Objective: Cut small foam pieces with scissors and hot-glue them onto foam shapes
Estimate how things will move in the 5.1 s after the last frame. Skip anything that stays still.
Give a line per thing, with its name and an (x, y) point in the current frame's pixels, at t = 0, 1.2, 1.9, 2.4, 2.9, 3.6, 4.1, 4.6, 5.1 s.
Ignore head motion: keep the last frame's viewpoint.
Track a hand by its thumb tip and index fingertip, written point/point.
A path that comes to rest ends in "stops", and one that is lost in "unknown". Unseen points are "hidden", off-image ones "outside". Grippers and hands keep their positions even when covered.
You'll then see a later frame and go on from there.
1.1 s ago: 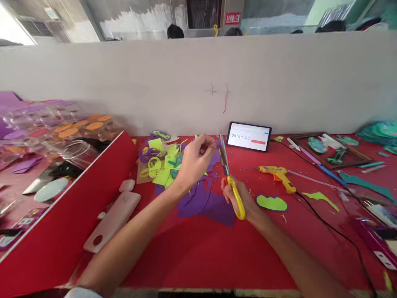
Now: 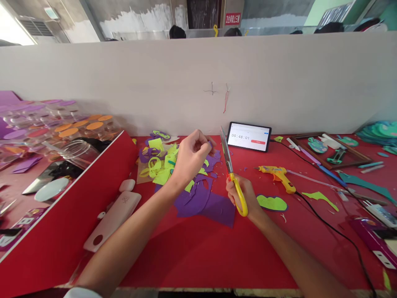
small purple foam piece: (210, 144) (217, 145) (218, 142) (216, 144) (211, 140) (217, 142) (215, 145) (215, 145) (219, 145)
left hand: (208, 146)/(207, 149) (220, 146)/(216, 143) (217, 143)/(216, 147) (216, 145)/(213, 151) (213, 141)/(209, 144) (217, 147)/(217, 145) (214, 146)/(211, 147) (216, 147)/(214, 145) (220, 144)/(216, 151)

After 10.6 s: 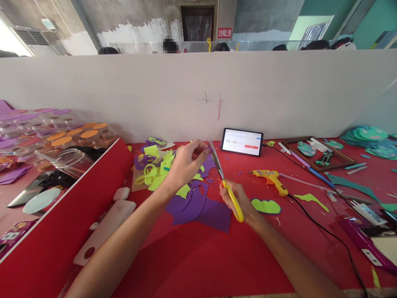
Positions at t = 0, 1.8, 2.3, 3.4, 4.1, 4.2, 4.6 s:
yellow and red handled scissors: (223, 179) hidden (200, 213) (229, 176) stops
small purple foam piece: (208, 149) (258, 203) stops
small purple foam piece: hidden hidden hidden (213, 149) (222, 153) stops
left hand: (209, 151)/(206, 156) (254, 198)/(250, 197) (204, 174)/(206, 174) (214, 150)/(215, 156) (222, 155)/(219, 163) stops

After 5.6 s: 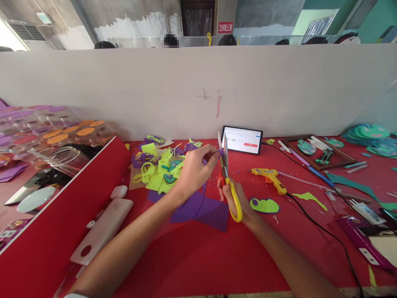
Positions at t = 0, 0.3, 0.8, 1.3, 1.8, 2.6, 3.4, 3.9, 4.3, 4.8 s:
small purple foam piece: (221, 152) (219, 151) (219, 150) (215, 149) (213, 148) (213, 146) (213, 145) (211, 144) (218, 150) (216, 150)
left hand: (219, 153)/(218, 162) (216, 152)/(216, 159) (216, 152)/(216, 158) (213, 150)/(213, 156) (212, 149)/(214, 154) (213, 150)/(213, 154) (211, 147)/(210, 154) (210, 146)/(208, 153) (216, 150)/(214, 157) (212, 150)/(212, 155)

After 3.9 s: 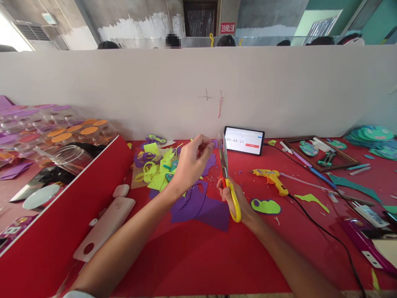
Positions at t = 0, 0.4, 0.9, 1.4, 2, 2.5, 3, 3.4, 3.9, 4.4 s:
small purple foam piece: (213, 144) (220, 150) (218, 150) (219, 150) (218, 151) (217, 149) (217, 148) (215, 143) (214, 145) (211, 143)
right hand: (223, 186)/(219, 189) (224, 187)/(221, 190) (222, 186)/(222, 191) (222, 185)/(224, 192) (221, 185)/(224, 192) (220, 185)/(225, 193) (221, 184)/(225, 192) (220, 185)/(227, 194) (221, 185)/(227, 194) (221, 185)/(222, 191)

